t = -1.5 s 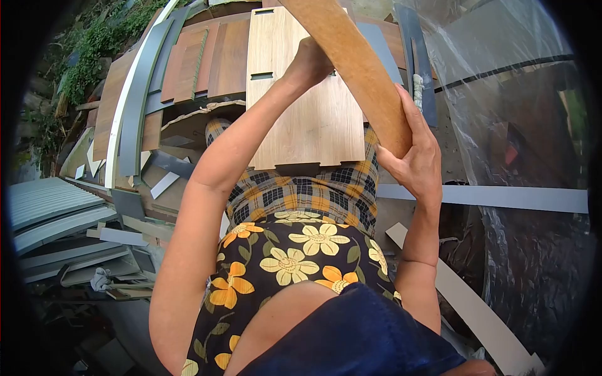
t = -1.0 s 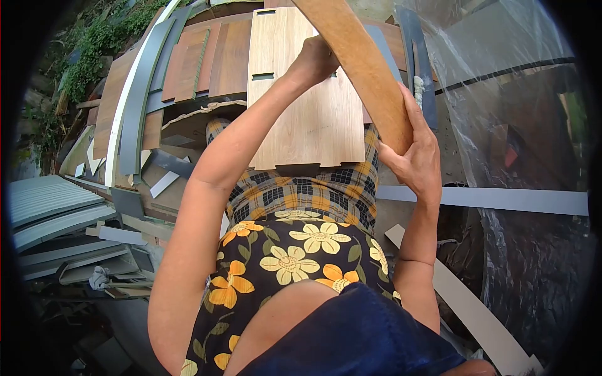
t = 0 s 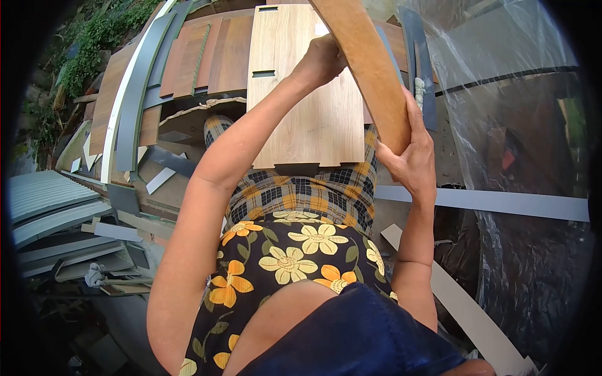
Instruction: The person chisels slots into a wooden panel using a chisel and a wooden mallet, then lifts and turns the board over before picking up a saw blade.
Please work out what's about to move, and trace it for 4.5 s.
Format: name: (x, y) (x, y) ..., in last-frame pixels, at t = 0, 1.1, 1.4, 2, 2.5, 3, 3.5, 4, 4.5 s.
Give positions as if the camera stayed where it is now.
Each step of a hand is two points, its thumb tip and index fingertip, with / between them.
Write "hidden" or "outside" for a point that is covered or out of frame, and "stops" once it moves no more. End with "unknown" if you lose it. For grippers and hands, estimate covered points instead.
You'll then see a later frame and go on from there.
long brown wooden block mallet: (370, 62) (374, 64) (368, 62) (356, 63) (359, 63) (355, 64) (374, 60) (382, 60) (382, 61)
left hand: (354, 51)/(351, 47) (347, 50)/(340, 41) (344, 49)/(335, 39) (334, 50)/(329, 40) (337, 49)/(333, 39) (344, 46)/(337, 36) stops
right hand: (385, 145)/(403, 89) (385, 153)/(407, 92) (380, 146)/(399, 91) (371, 151)/(390, 94) (374, 149)/(392, 93) (375, 146)/(394, 89) (381, 144)/(403, 88) (381, 140)/(407, 86) (382, 139)/(407, 84)

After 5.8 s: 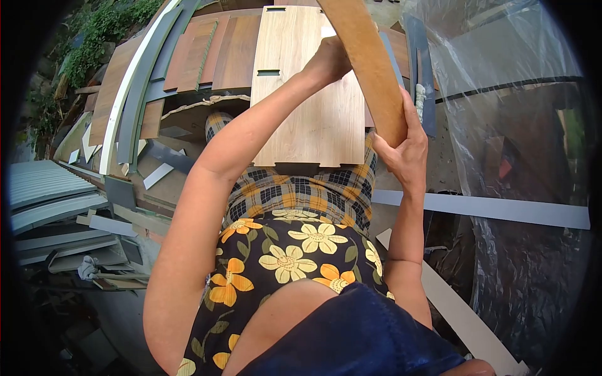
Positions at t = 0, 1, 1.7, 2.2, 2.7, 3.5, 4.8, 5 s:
long brown wooden block mallet: (372, 62) (404, 66) (405, 69) (399, 68) (397, 67) (400, 69) (396, 70) (392, 71)
wooden-handled chisel: hidden (348, 40) (347, 40) (341, 39) (339, 39) (337, 33) (352, 45) (356, 53)
left hand: (364, 53)/(361, 43) (360, 50)/(349, 35) (359, 48)/(346, 33) (358, 48)/(336, 36) (358, 46)/(337, 33) (351, 39)/(336, 25) (366, 54)/(363, 39) (366, 67)/(362, 56)
right hand: (380, 137)/(402, 88) (390, 144)/(428, 92) (391, 148)/(431, 97) (390, 147)/(425, 97) (388, 147)/(423, 97) (390, 151)/(425, 101) (387, 152)/(421, 102) (384, 153)/(418, 102)

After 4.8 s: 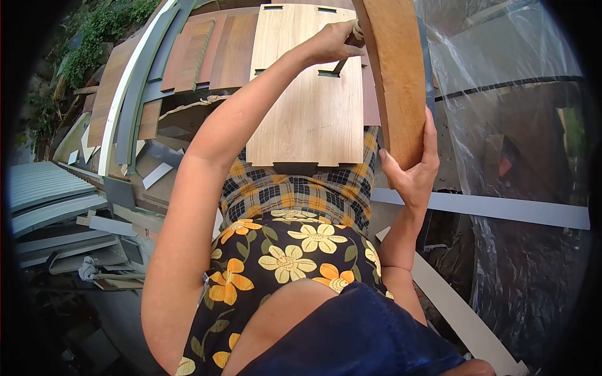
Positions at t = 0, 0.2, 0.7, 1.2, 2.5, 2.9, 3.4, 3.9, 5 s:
long brown wooden block mallet: (396, 70) (391, 70) (381, 71) (384, 68) (373, 68) (384, 66) (379, 68) (369, 68) (390, 69)
wooden-handled chisel: (351, 43) (355, 51) (345, 53) (347, 51) (348, 61) (348, 55) (346, 54) (341, 59) (348, 48)
left hand: (365, 53)/(362, 37) (365, 65)/(360, 54) (355, 63)/(353, 53) (356, 65)/(354, 52) (360, 67)/(365, 57) (357, 66)/(354, 56) (351, 64)/(355, 51) (350, 65)/(350, 56) (353, 63)/(358, 48)
right hand: (386, 152)/(421, 102) (383, 153)/(418, 102) (379, 159)/(412, 104) (380, 155)/(413, 103) (380, 155)/(404, 103) (383, 154)/(412, 101) (379, 156)/(407, 104) (376, 159)/(400, 104) (384, 160)/(414, 107)

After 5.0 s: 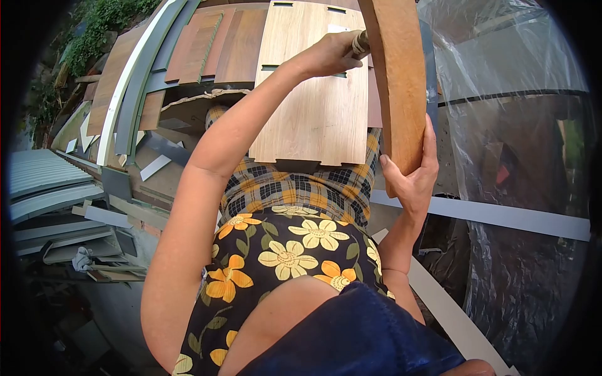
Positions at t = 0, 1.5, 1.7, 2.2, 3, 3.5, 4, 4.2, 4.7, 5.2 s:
long brown wooden block mallet: (398, 71) (392, 74) (388, 75) (392, 77) (362, 59) (370, 63) stops
wooden-handled chisel: (357, 49) (360, 58) (357, 62) (355, 47) (323, 57) (323, 61) (335, 68) (342, 72) (341, 67) (335, 68)
left hand: (360, 63)/(366, 49) (369, 68)/(370, 57) (364, 71)/(365, 60) (360, 63)/(361, 51) (338, 72)/(338, 59) (338, 74)/(340, 60) (342, 77)/(346, 62) stops
right hand: (388, 160)/(419, 110) (382, 156)/(415, 109) (381, 162)/(410, 114) (384, 164)/(415, 116) (360, 85)/(383, 68) (493, 367)/(504, 344) (508, 366)/(501, 343) (463, 355)/(457, 325) (477, 327)/(478, 294) (398, 331)/(412, 323)

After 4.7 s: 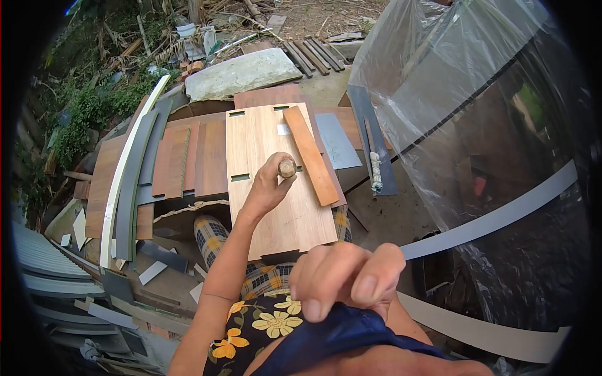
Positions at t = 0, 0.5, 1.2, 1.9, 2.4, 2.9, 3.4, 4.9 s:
long brown wooden block mallet: (311, 154) (311, 154) (311, 154) (311, 154) (311, 154) (310, 154) (309, 150) (299, 158)
wooden-handled chisel: (287, 168) (283, 170) (279, 169) (267, 170) (269, 171) (266, 168) (271, 159) hidden
left hand: (293, 176)/(291, 165) (291, 178)/(287, 164) (289, 177)/(285, 165) (283, 175)/(279, 165) (284, 174)/(279, 165) (282, 173)/(277, 161) (287, 167)/(282, 155) (297, 172)/(299, 158)
right hand: (388, 329)/(348, 303) (332, 343)/(328, 332) (329, 345)/(320, 335) (453, 315)/(423, 345) (428, 288)/(374, 240) (314, 204)/(334, 177) (311, 190)/(328, 168) (320, 235)/(332, 188)

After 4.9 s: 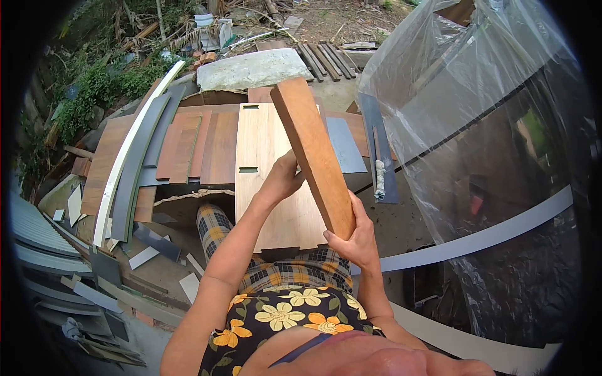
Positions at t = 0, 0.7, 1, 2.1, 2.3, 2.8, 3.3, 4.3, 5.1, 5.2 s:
long brown wooden block mallet: (315, 156) (314, 153) (318, 157) (360, 145) (341, 154) (336, 159) (347, 161) (363, 155) (349, 153) (345, 153)
left hand: (308, 170)/(312, 157) (307, 161)/(310, 150) (309, 162)/(310, 149) (317, 155)/(311, 144) (318, 152)/(312, 143) (315, 151)/(309, 142) (315, 152)/(309, 142) (324, 157)/(317, 148) stops
right hand: (328, 232)/(344, 188) (330, 230)/(346, 183) (333, 236)/(351, 188) (350, 227)/(369, 184) (344, 224)/(363, 185) (343, 226)/(355, 190) (352, 227)/(354, 195) (359, 234)/(384, 190) (352, 231)/(371, 187) (351, 230)/(370, 186)

